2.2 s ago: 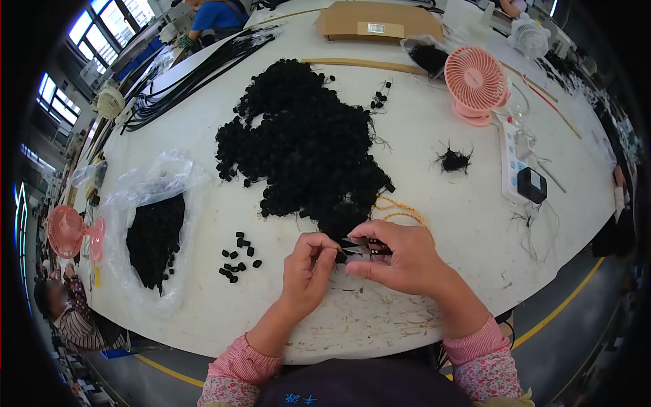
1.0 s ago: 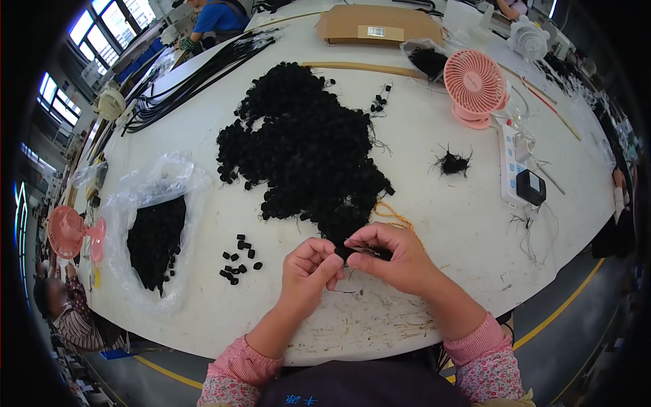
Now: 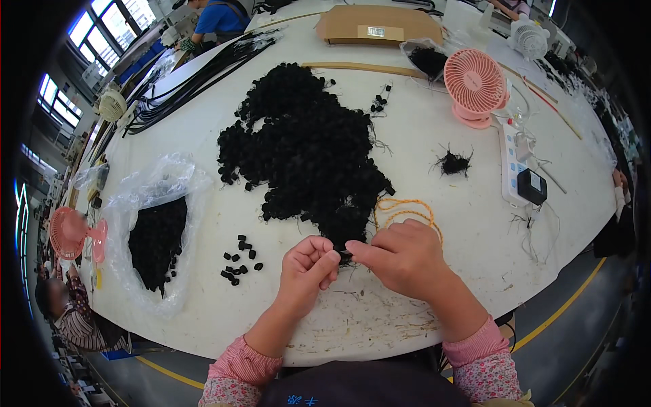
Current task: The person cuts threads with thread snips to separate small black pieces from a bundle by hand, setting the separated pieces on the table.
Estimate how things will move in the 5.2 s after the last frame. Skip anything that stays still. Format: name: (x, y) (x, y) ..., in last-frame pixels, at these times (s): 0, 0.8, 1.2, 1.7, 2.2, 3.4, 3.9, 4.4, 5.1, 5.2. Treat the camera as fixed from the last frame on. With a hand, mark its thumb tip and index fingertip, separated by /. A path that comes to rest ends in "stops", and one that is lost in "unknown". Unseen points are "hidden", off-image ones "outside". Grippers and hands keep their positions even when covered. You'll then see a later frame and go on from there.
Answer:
thread snips with orange cord: (358, 250) (374, 258) (371, 262) (359, 251) (354, 252) (373, 230) (384, 231) (372, 260) (372, 251) (372, 254)
small black fabric loop: (339, 254) (350, 258) (346, 264) (335, 253) hidden (246, 254) stops
left hand: (335, 252)/(333, 253) (343, 267)/(342, 245) (340, 265)/(345, 256) (329, 249)/(329, 249) unknown
right hand: (368, 258)/(358, 249) (358, 269)/(350, 251) (354, 273)/(346, 256) (363, 262)/(360, 240) (362, 260)/(357, 246) (365, 237)/(369, 219) (366, 243)/(369, 216) (361, 267)/(354, 249) (357, 257)/(358, 249) (356, 259)/(357, 251)

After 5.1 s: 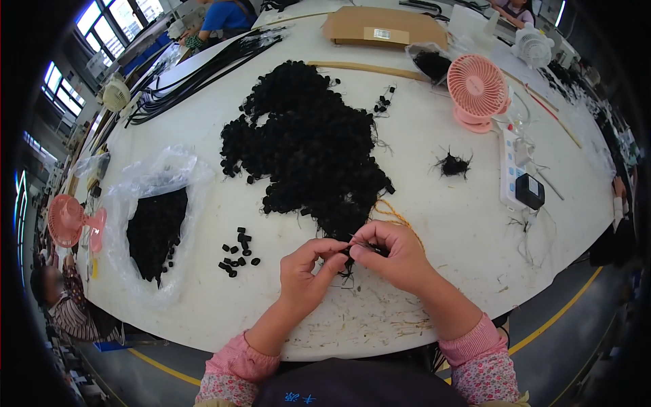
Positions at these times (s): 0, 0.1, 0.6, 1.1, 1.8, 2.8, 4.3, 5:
thread snips with orange cord: (370, 246) (370, 249) (372, 253) (372, 261) (360, 253) (354, 258) (362, 269) (355, 255)
left hand: (344, 259)/(341, 243) (340, 255)/(341, 243) (331, 244)/(341, 238) (335, 255)/(337, 247) stops
right hand: (356, 252)/(357, 245) (354, 253)/(355, 246) (362, 259)/(353, 240) (363, 261)/(352, 246) (358, 259)/(360, 247) (358, 263)/(361, 257) (360, 270)/(353, 253) (355, 261)/(359, 254)

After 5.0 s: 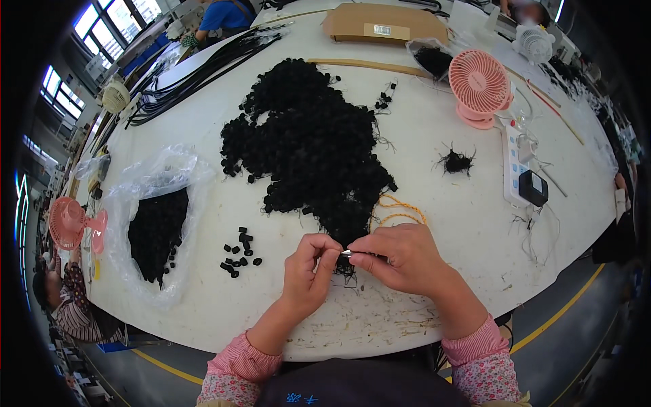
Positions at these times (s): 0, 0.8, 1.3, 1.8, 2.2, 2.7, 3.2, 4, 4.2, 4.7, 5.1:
thread snips with orange cord: (358, 254) (369, 244) (373, 245) (371, 243) (367, 240) (359, 245) (368, 241) (373, 257) (374, 258) (356, 247) (354, 247)
small black fabric loop: (341, 258) (340, 254) (343, 244) (340, 247) (336, 246) (338, 247) (338, 247) (348, 256) (347, 258) (337, 249) (339, 249)
left hand: (335, 251)/(334, 246) (334, 247)/(333, 243) (337, 247)/(335, 232) (337, 250)/(336, 243) (332, 246)/(330, 242) (332, 246)/(330, 244) (334, 249)/(332, 246) (345, 260)/(347, 249) (343, 260)/(346, 254) (332, 245)/(331, 246) (336, 248)/(333, 248)
right hand: (358, 260)/(362, 253) (356, 256)/(359, 247) (356, 255)/(357, 241) (355, 252)/(354, 240) (363, 247)/(363, 227) (366, 252)/(364, 241) (364, 253)/(363, 240) (359, 266)/(350, 247) (358, 269)/(349, 248) (362, 257)/(357, 239) (362, 255)/(357, 242)

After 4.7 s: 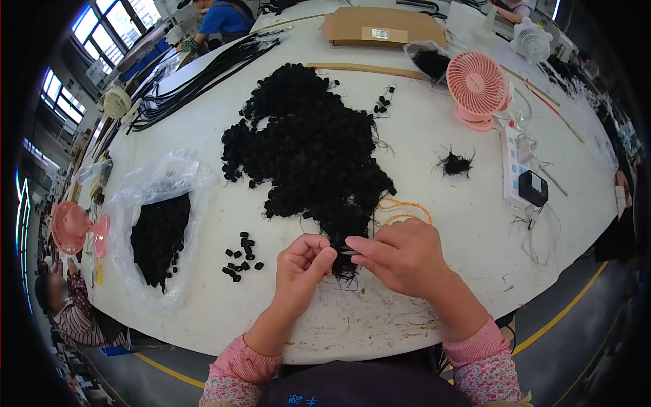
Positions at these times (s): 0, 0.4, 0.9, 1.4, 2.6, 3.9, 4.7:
thread snips with orange cord: (356, 250) (354, 251) (373, 230) (375, 228) (372, 257) (374, 256) (373, 263)
small black fabric loop: (337, 252) (339, 253) (327, 248) (258, 258) stops
left hand: (332, 249)/(331, 250) (336, 252)/(334, 251) (328, 250)/(324, 244) (270, 258)/(266, 252) (342, 257)/(346, 247) (349, 260)/(345, 246) (338, 257)/(341, 253)
right hand: (362, 260)/(357, 243) (362, 258)/(358, 245) (369, 235)/(372, 222) (369, 232)/(373, 220) (364, 263)/(353, 242) (363, 267)/(360, 245) (357, 274)/(359, 251)

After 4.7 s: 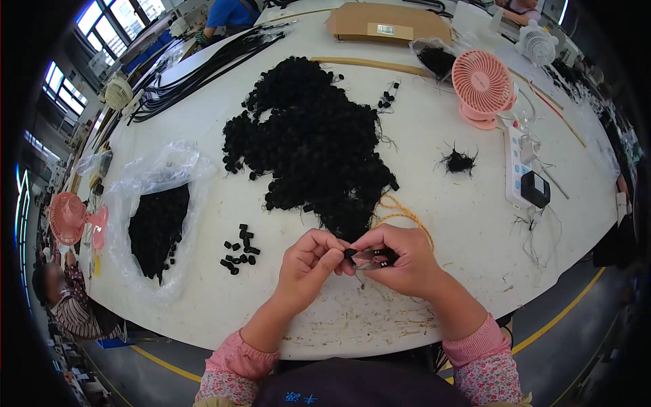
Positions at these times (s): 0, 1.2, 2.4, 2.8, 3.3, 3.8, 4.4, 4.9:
thread snips with orange cord: (374, 258) (358, 255) (372, 257) (364, 247) (358, 252) (368, 241) (375, 241) (373, 242)
small black fabric loop: (349, 253) (343, 258) (346, 257) (334, 250) (343, 257) (339, 252) (344, 238) (344, 249)
left hand: (340, 251)/(342, 248) (337, 252)/(338, 247) (339, 251)/(342, 242) (329, 241)/(330, 236) (335, 249)/(337, 245) (333, 245)/(333, 240) (341, 249)/(337, 231) (339, 252)/(337, 248)
right hand: (358, 269)/(361, 246) (365, 261)/(369, 253) (367, 262)/(360, 246) (358, 260)/(357, 242) (360, 258)/(362, 250) (361, 254)/(364, 240) (359, 250)/(362, 239) (355, 249)/(360, 240)

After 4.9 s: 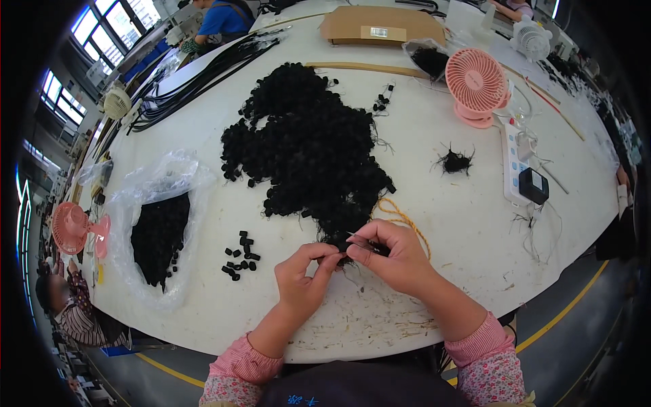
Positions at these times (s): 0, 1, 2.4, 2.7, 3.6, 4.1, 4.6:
thread snips with orange cord: (370, 245) (359, 245) (373, 253) (369, 259) (353, 250) (361, 245) (352, 260)
small black fabric loop: (342, 253) (331, 248) (348, 251) (341, 257) (337, 253) (320, 243) hidden
left hand: (338, 256)/(335, 252) (326, 245)/(325, 244) (342, 261)/(341, 246) (336, 258)/(341, 253) (332, 250)/(330, 249) (324, 245)/(320, 236) (315, 239)/(301, 249)
right hand: (353, 253)/(357, 244) (363, 253)/(360, 234) (354, 264)/(347, 244) (349, 270)/(337, 246) (361, 256)/(357, 246) (349, 260)/(352, 229) (352, 265)/(347, 248)

